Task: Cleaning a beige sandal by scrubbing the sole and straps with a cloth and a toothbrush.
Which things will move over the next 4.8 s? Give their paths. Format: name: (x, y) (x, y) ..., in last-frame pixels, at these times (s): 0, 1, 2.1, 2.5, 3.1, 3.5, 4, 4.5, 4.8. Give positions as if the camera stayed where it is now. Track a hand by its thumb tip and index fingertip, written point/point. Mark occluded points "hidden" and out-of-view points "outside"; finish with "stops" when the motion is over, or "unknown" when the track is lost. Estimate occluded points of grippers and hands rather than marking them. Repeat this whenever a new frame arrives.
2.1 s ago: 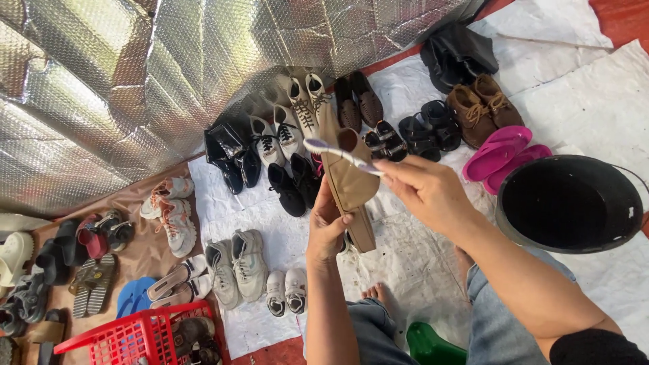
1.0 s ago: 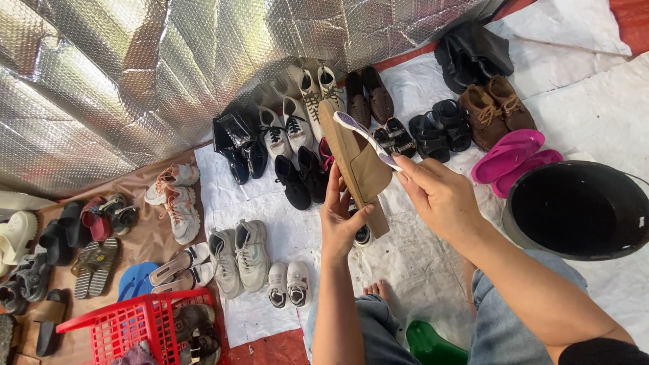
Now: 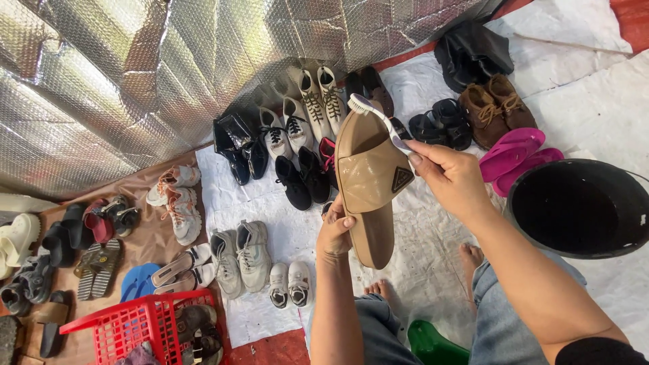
beige slide sandal: (368, 182) (337, 178) (326, 174) (303, 171) (355, 156) (351, 165) (314, 170) (350, 180) (353, 182)
white and purple toothbrush: (387, 124) (390, 135) (363, 172) (373, 177) (366, 184) (358, 197) (387, 190) (384, 135) (384, 135)
left hand: (352, 221)/(353, 187) (314, 209)/(337, 171) (328, 187)/(317, 177) (301, 186)/(285, 176) (367, 201)/(320, 164) (358, 205)/(316, 160) (316, 199)/(307, 175) (351, 205)/(339, 185) (349, 201)/(342, 182)
right hand: (413, 159)/(407, 144) (421, 157)/(413, 145) (396, 194)/(381, 181) (417, 198)/(395, 182) (382, 201)/(368, 182) (397, 223)/(380, 209) (428, 202)/(408, 188) (407, 158)/(400, 142) (407, 162)/(401, 144)

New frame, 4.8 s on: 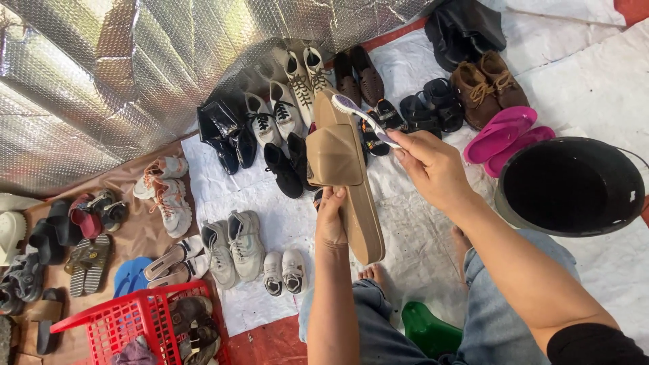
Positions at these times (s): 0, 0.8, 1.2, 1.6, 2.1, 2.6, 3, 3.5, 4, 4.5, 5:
beige slide sandal: (344, 172) (336, 171) (350, 173) (342, 171) (349, 173) (346, 170) (344, 169) (333, 171) (352, 178) (349, 176) (275, 173)
white and purple toothbrush: (372, 124) (358, 143) (362, 131) (361, 141) (361, 152) (359, 160) (361, 155) (366, 142) (381, 120) (376, 120) (335, 198)
left hand: (341, 192)/(333, 172) (336, 190)/(329, 176) (347, 190)/(337, 172) (340, 188)/(331, 172) (346, 187)/(336, 171) (347, 190)/(331, 173) (343, 188)/(330, 175) (333, 191)/(322, 176) (348, 199)/(341, 180) (345, 196)/(334, 176) (276, 187)/(277, 177)
right hand: (397, 151)/(390, 132) (397, 157)/(383, 147) (397, 151)/(386, 140) (397, 158)/(385, 148) (398, 165)/(385, 155) (399, 168)/(382, 159) (394, 169)/(384, 158) (398, 162)/(388, 149) (410, 148)/(403, 132) (402, 154)/(394, 138) (375, 214)/(355, 204)

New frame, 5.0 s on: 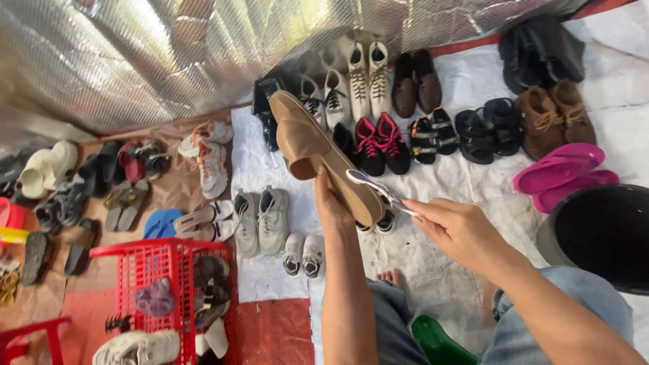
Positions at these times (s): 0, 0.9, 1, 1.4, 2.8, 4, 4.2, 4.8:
beige slide sandal: (322, 156) (388, 160) (369, 159) (320, 157) (359, 156) (378, 153) (370, 152) (370, 141)
white and purple toothbrush: (383, 192) (426, 135) (408, 157) (386, 198) (402, 187) (447, 149) (425, 161) (407, 189)
left hand: (321, 169)/(322, 160) (382, 173)/(376, 164) (364, 168)/(360, 162) (317, 165)/(322, 164) (356, 161)/(358, 159) (352, 166)/(379, 146) (347, 166)/(373, 146) (365, 160)/(355, 136)
right hand: (421, 216)/(402, 201) (447, 178)/(439, 158) (436, 195)/(423, 175) (422, 230)/(404, 211) (441, 201)/(424, 190) (433, 190)/(424, 178) (422, 191)/(415, 184) (443, 203)/(429, 188)

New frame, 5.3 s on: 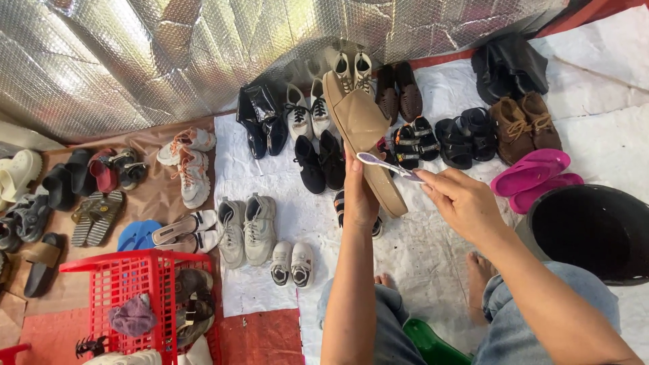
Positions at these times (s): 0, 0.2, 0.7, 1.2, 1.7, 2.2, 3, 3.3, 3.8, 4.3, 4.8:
beige slide sandal: (363, 140) (358, 138) (362, 143) (352, 144) (357, 146) (379, 153) (376, 151) (358, 149) (383, 152) (380, 148) (373, 146)
white and purple toothbrush: (392, 168) (390, 169) (394, 166) (408, 155) (394, 174) (411, 149) (403, 159) (395, 178) (411, 157) (419, 141) (420, 140)
left hand: (357, 156)/(345, 133) (362, 163)/(341, 136) (365, 174)/(343, 141) (356, 175)/(341, 142) (361, 180)/(346, 144) (390, 190)/(359, 144) (393, 189)/(354, 149) (379, 182)/(338, 149) (404, 195)/(362, 151) (412, 196)/(359, 155) (412, 190)/(353, 155)
right hand: (426, 187)/(416, 173) (425, 187)/(413, 172) (431, 181)/(419, 166) (446, 175)/(433, 159) (433, 185)/(421, 171) (447, 170)/(440, 156) (434, 184)/(425, 169) (429, 197)/(418, 183) (443, 181)/(435, 166) (440, 175)/(436, 160) (442, 174)/(437, 158)

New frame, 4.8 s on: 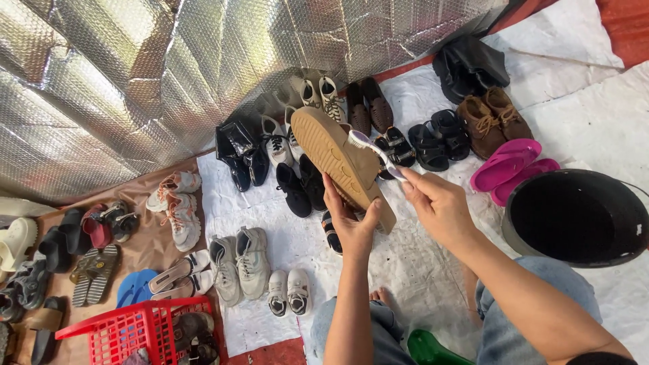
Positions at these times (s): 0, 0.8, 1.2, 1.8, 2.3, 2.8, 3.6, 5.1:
beige slide sandal: (342, 164) (341, 162) (317, 158) (327, 156) (369, 156) (378, 159) (379, 161) (386, 167)
white and purple toothbrush: (380, 154) (395, 140) (375, 186) (375, 170) (431, 112) (440, 111) (436, 111) (430, 116)
left hand: (385, 201)/(324, 175) (386, 202)/(326, 175) (361, 196)/(305, 174) (366, 198)/(313, 175) (380, 195)/(351, 178) (384, 197)/(360, 182) (384, 197)/(362, 181) (387, 200)/(381, 183)
right hand: (406, 183)/(399, 169) (418, 175)/(412, 160) (414, 187)/(399, 179) (414, 172)/(401, 164) (407, 169)/(417, 148) (408, 165)/(417, 149) (411, 170)/(419, 150) (425, 172)/(438, 128)

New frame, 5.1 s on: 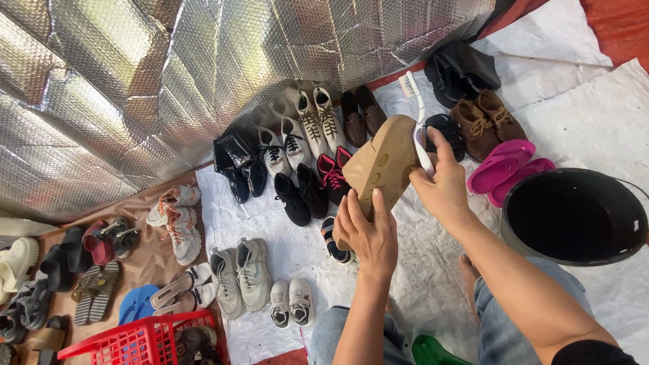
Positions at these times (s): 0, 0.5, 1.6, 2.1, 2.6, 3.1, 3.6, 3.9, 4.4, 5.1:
beige slide sandal: (379, 172) (368, 165) (363, 163) (352, 163) (331, 163) (319, 167) (315, 166) (327, 164) (336, 173) (353, 185)
white and purple toothbrush: (420, 122) (442, 108) (367, 153) (371, 145) (336, 197) (348, 181) (361, 185) (389, 150) (384, 175) (420, 149)
left hand: (382, 205)/(375, 189) (384, 205)/(351, 185) (376, 201)/(347, 182) (376, 202)/(335, 183) (360, 194)/(305, 198) (363, 199)/(292, 204) (362, 194)/(291, 197) (370, 196)/(301, 192) (368, 193)/(310, 193) (312, 196)/(327, 175)
right hand: (418, 176)/(429, 133) (426, 158)/(432, 129) (404, 175)/(384, 159) (407, 173)/(390, 155) (382, 209)/(356, 196) (392, 194)/(369, 184) (409, 189)/(385, 183) (407, 175)/(403, 152) (381, 213)/(392, 194) (411, 206)/(418, 187)

